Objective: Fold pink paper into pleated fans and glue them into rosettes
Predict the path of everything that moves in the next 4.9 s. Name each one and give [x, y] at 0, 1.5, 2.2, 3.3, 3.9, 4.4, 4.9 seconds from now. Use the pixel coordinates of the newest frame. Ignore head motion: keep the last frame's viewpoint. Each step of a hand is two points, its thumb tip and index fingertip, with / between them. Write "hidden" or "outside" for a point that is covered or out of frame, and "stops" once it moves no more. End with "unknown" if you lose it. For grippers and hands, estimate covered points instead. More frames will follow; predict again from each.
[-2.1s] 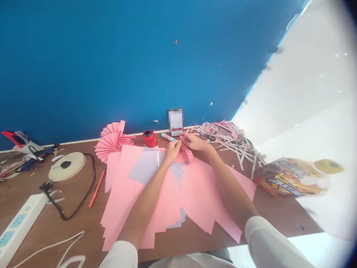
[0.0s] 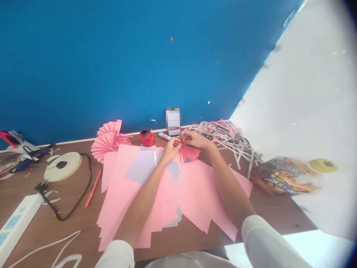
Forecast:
right hand: [187, 143]/[181, 139] [187, 143]/[182, 140] [182, 142]/[182, 144] [183, 134]/[188, 137] [188, 133]/[194, 137] [201, 125]/[206, 130] [187, 137]/[184, 139]

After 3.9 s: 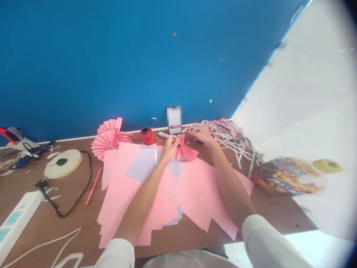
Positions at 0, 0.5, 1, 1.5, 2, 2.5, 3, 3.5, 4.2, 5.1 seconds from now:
right hand: [189, 131]/[195, 136] [202, 123]/[207, 129] [188, 135]/[185, 137] [184, 142]/[179, 142] [185, 141]/[185, 143] stops

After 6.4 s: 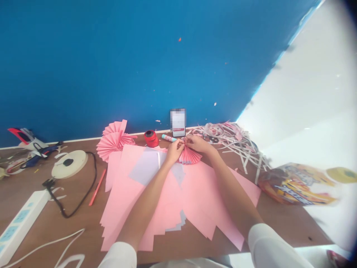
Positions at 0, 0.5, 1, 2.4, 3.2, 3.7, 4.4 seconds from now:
right hand: [187, 144]/[186, 144] [187, 144]/[187, 145] [186, 143]/[187, 145] [189, 143]/[188, 144] [190, 143]/[190, 143] [191, 141]/[190, 142] [192, 138]/[191, 139]

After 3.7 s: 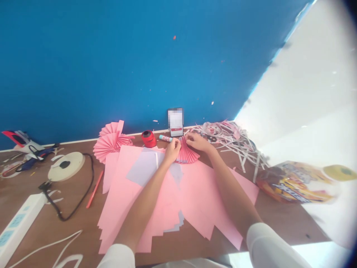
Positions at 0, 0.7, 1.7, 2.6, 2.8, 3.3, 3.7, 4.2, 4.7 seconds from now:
left hand: [179, 143]/[180, 144] [182, 143]/[181, 142] [182, 143]/[179, 144] [169, 136]/[171, 141] [175, 137]/[177, 138] [189, 147]/[187, 141] [185, 143]/[185, 147] [177, 139]/[182, 141] [180, 140]/[181, 146]
right hand: [189, 141]/[188, 142] [189, 138]/[188, 138] [192, 135]/[191, 135] [201, 126]/[204, 128] [194, 127]/[197, 127] [182, 132]/[183, 133] [179, 136]/[176, 136] [188, 142]/[187, 144] [183, 139]/[181, 141]

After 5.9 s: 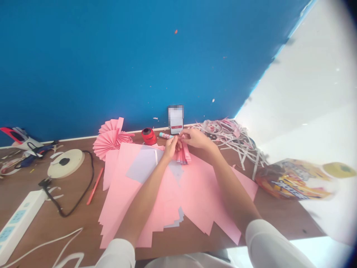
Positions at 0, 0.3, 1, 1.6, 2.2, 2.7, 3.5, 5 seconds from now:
right hand: [182, 138]/[182, 138] [184, 137]/[185, 140] [187, 135]/[190, 141] [187, 144]/[193, 146] [189, 145]/[190, 148] [190, 141]/[186, 142] [185, 139]/[186, 140] [187, 141]/[183, 139]

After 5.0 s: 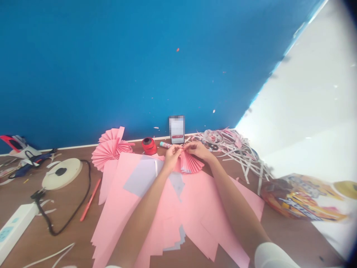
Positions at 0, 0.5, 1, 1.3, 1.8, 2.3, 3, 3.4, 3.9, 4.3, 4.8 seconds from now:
small pink pleated paper fan: [188, 161] [189, 159] [187, 158] [187, 157] [182, 154] [184, 152] [192, 155] [192, 157] [190, 156] [191, 156] [196, 157]
left hand: [182, 149]/[181, 148] [180, 148]/[179, 149] [177, 146]/[176, 147] [177, 146]/[175, 146] [174, 145]/[172, 145] [166, 145]/[166, 142] [185, 154]/[183, 150] [184, 156]/[184, 157] [185, 161]/[185, 164] [183, 151]/[181, 155] [175, 147]/[176, 154]
right hand: [188, 152]/[184, 149] [189, 147]/[185, 146] [188, 146]/[190, 148] [190, 144]/[194, 146] [197, 137]/[200, 136] [203, 136]/[206, 132] [203, 136]/[204, 133] [188, 153]/[192, 153] [188, 153]/[186, 150] [190, 153]/[190, 155] [197, 156]/[200, 156]

